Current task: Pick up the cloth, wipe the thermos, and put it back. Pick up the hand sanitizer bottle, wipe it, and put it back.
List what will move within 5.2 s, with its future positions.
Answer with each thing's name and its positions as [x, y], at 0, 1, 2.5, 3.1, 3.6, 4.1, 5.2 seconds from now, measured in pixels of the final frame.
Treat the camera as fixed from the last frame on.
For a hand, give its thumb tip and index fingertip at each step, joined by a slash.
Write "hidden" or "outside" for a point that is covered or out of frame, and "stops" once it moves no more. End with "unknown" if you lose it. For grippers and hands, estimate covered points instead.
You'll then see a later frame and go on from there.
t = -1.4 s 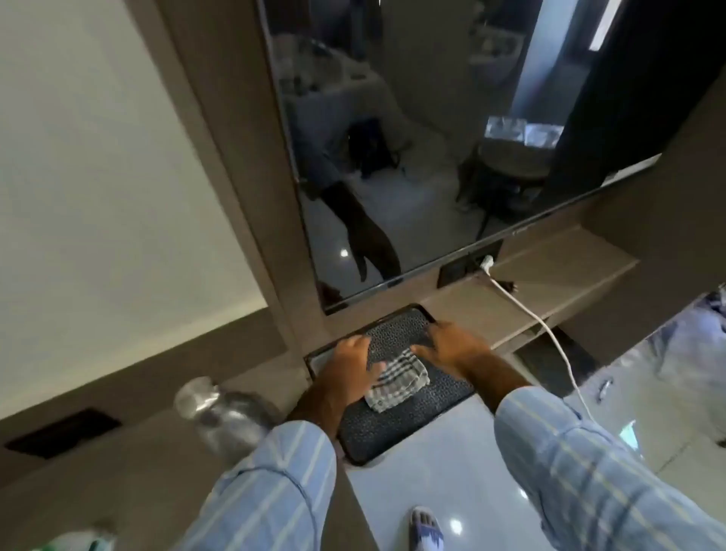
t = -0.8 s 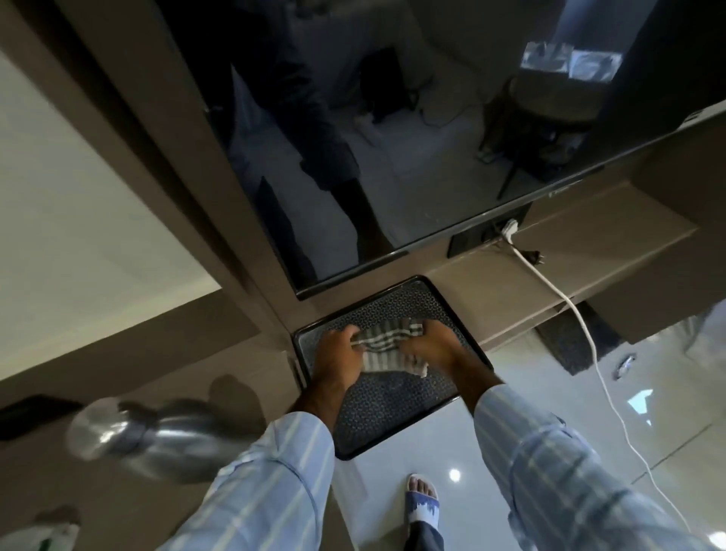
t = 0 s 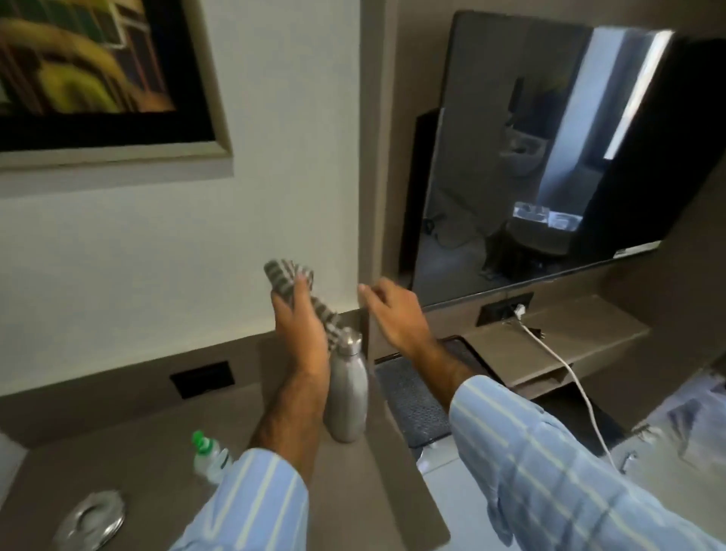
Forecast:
checkered cloth: [299, 290] [330, 354] [241, 364] [214, 430] [170, 385] [161, 378] [263, 521]
steel thermos: [346, 389] [356, 372] [344, 382] [343, 374] stops
hand sanitizer bottle with green pump: [211, 460] [211, 460] [211, 460] [210, 451] [209, 443] [215, 438] [272, 394]
left hand: [303, 274]/[302, 272] [322, 359]/[328, 353] [223, 349]/[237, 350] [215, 436]/[206, 424] [166, 388]/[153, 388] [155, 367]/[163, 366] [260, 538]/[279, 498]
right hand: [362, 287]/[368, 306] [335, 323]/[315, 318] [325, 328]/[334, 333] [239, 450]/[238, 431] [179, 461]/[194, 435] [184, 430]/[191, 415] [260, 401]/[270, 381]

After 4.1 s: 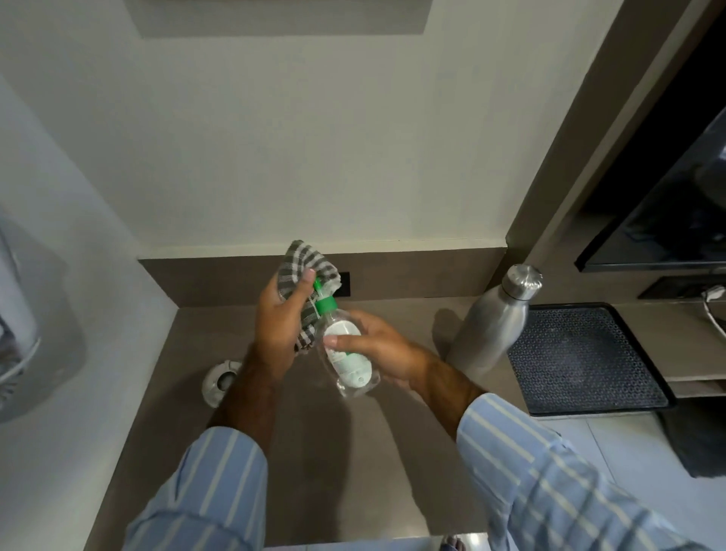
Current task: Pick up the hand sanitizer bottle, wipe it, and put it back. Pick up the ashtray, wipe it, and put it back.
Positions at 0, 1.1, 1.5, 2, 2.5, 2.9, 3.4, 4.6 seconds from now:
checkered cloth: [306, 282] [370, 433] [334, 460] [212, 422] [200, 367] [212, 355] [208, 341] [241, 475]
hand sanitizer bottle with green pump: [345, 352] [392, 319] [346, 362] stops
round metal ashtray: [222, 383] [222, 383] [222, 383] [222, 383] [226, 383] [230, 380] [229, 366] [241, 360]
left hand: [303, 269]/[307, 268] [369, 450]/[389, 420] [322, 470]/[326, 464] [200, 426]/[206, 423] [197, 368]/[201, 371] [209, 355]/[218, 350] [210, 349]/[214, 337] [241, 497]/[258, 467]
right hand: [326, 342]/[328, 325] [385, 325]/[395, 306] [336, 375]/[345, 350] [345, 396]/[354, 368] [250, 361]/[240, 377] [223, 356]/[209, 359] [219, 348]/[209, 349] [248, 351]/[249, 362]

